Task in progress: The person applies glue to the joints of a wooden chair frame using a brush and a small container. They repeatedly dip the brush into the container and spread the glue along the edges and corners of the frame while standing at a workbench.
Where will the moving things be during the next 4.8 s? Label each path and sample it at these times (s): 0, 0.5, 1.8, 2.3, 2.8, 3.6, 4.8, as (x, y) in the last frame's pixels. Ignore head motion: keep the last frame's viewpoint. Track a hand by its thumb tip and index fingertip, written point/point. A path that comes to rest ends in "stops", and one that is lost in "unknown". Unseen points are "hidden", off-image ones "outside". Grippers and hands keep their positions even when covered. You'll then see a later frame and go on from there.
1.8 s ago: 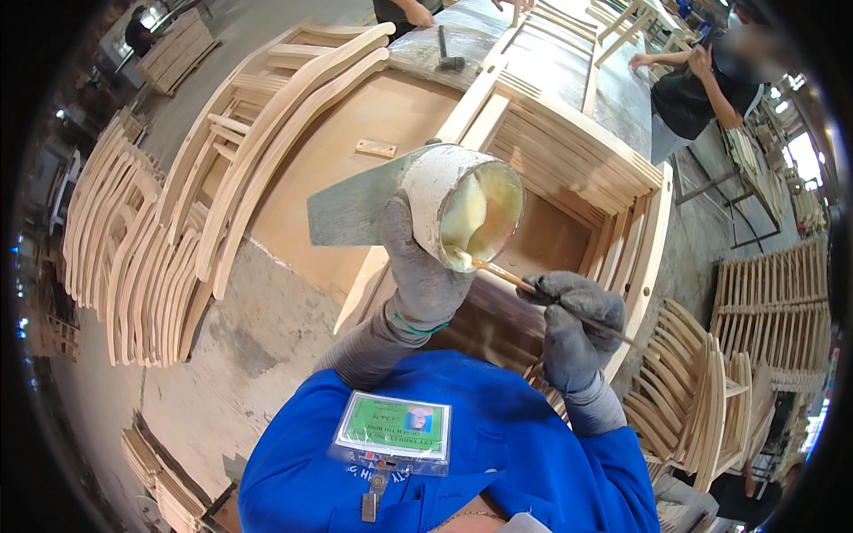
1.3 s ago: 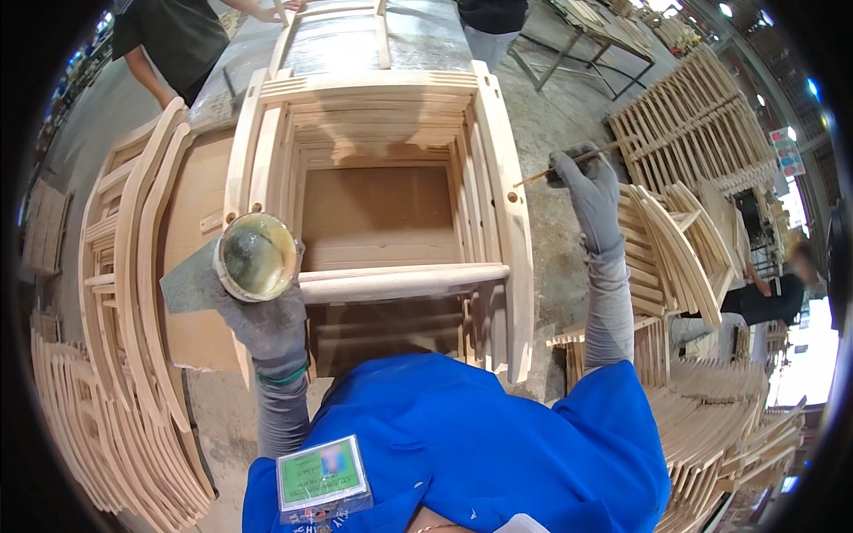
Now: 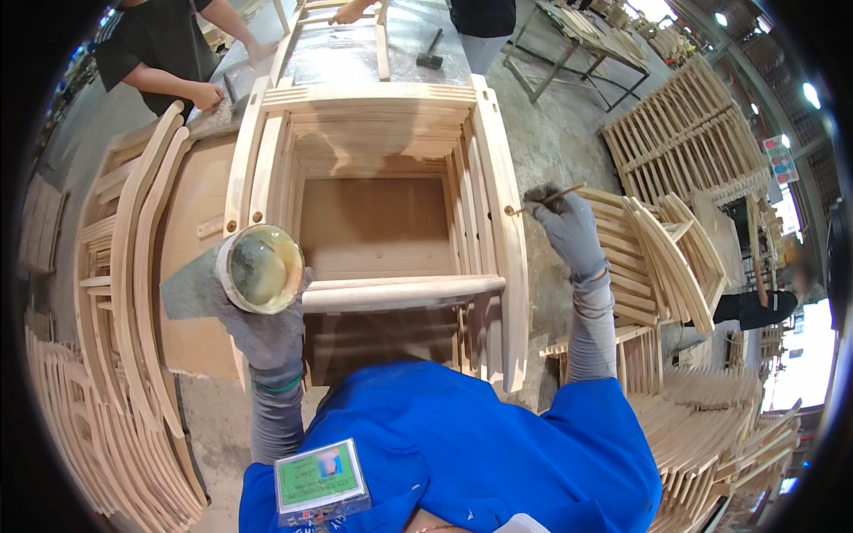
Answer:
white glue cup with flat grey plate: (259, 269) (288, 248) (319, 166) (335, 205) (334, 207) (326, 208) (208, 262)
thin wooden glue brush: (549, 199) (417, 249) (450, 225) (526, 60) (518, 61) (506, 65) (336, 270)
left hand: (215, 287)/(235, 244) (228, 260)/(264, 217) (263, 182)/(291, 148) (299, 197)/(324, 181) (300, 202)/(323, 185) (288, 205)/(311, 186) (174, 299)/(188, 231)
right hand: (534, 201)/(533, 197) (366, 257)/(371, 233) (446, 229)/(456, 210) (518, 54)/(518, 63) (507, 59)/(508, 66) (490, 68)/(500, 73) (316, 289)/(318, 267)

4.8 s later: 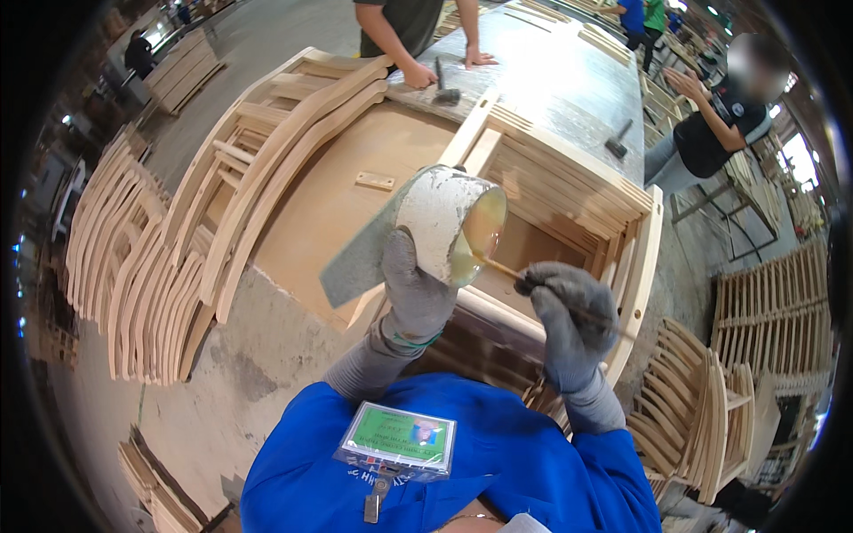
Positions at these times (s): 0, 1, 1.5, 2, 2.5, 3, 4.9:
white glue cup with flat grey plate: (449, 224) (383, 185) (355, 210) (356, 207) (354, 209) (343, 212) (132, 328)
thin wooden glue brush: (557, 296) (560, 79) (513, 68) (504, 69) (491, 74) (524, 63) (162, 327)
left hand: (398, 230)/(437, 186) (410, 211)/(352, 174) (346, 213)/(330, 197) (344, 212)/(333, 194) (326, 211)/(332, 195) (306, 216)/(323, 192) (152, 340)/(116, 339)
right hand: (530, 300)/(547, 286) (552, 74)/(548, 78) (503, 64)/(505, 71) (488, 69)/(495, 75) (478, 82)/(486, 83) (511, 68)/(507, 68) (165, 332)/(161, 323)

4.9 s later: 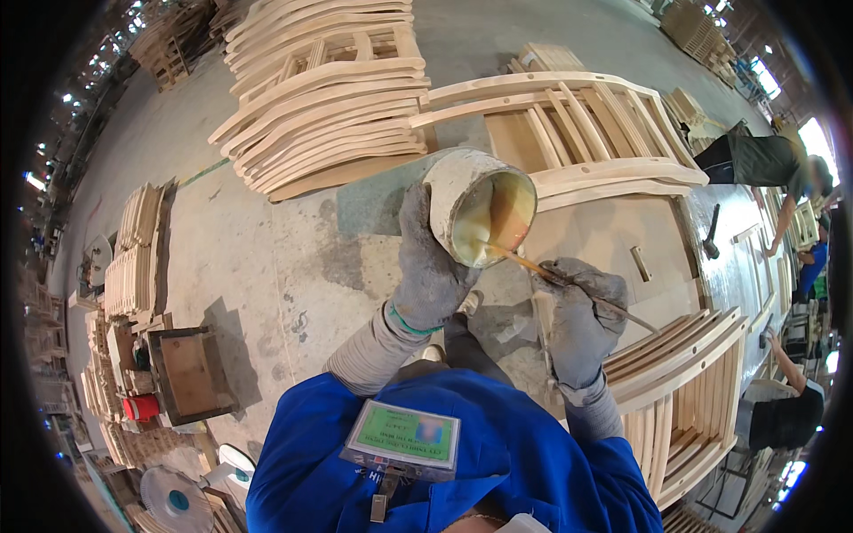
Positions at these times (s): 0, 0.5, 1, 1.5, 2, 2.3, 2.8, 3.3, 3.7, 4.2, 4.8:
white glue cup with flat grey plate: (480, 208) (469, 113) (447, 111) (443, 111) (444, 112) (454, 114) (521, 106) (493, 74) (484, 68) (429, 87) (432, 87)
thin wooden glue brush: (570, 285) (624, 141) (609, 154) (608, 158) (609, 163) (616, 163) (606, 118) (579, 120) (548, 82) (550, 55) (542, 55)
left hand: (500, 257)/(417, 180) (479, 140)/(450, 94) (463, 129)/(424, 99) (456, 127)/(414, 98) (422, 107)/(418, 101) (453, 113)/(419, 102) (521, 118)/(487, 90) (509, 86)/(462, 67) (490, 89)/(456, 54) (428, 91)/(411, 82) (441, 102)/(412, 76)
right hand: (567, 294)/(582, 286) (627, 144)/(625, 142) (597, 152)/(601, 155) (592, 152)/(600, 160) (593, 156)/(604, 166) (599, 156)/(605, 164) (588, 116)/(592, 108) (568, 128)/(568, 116) (553, 85)/(552, 76) (540, 52)/(545, 59) (533, 57)/(536, 58)

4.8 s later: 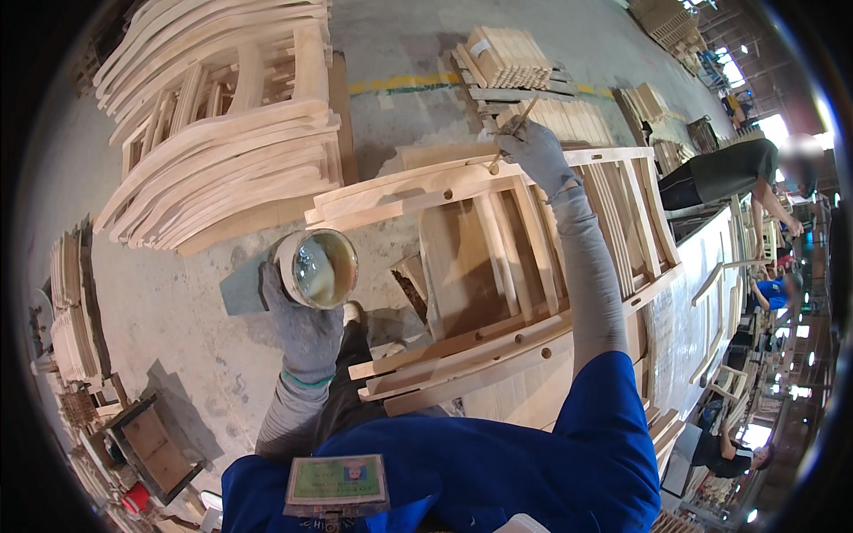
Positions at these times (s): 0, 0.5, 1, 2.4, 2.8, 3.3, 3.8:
white glue cup with flat grey plate: (316, 268) (307, 277) (321, 307) (521, 289) (443, 250) (399, 260) (415, 260)
thin wooden glue brush: (516, 131) (521, 130) (558, 159) (602, 395) (661, 192) (630, 152) (620, 152)
left hand: (335, 291)/(276, 258) (330, 296)/(268, 267) (350, 329)/(285, 292) (515, 315)/(493, 297) (417, 267)/(412, 231) (357, 262)/(379, 234) (390, 268)/(395, 239)
right hand: (500, 137)/(504, 131) (501, 137)/(507, 137) (540, 159)/(537, 153) (594, 401)/(610, 386) (675, 184)/(660, 180) (630, 143)/(623, 145) (616, 149)/(616, 148)

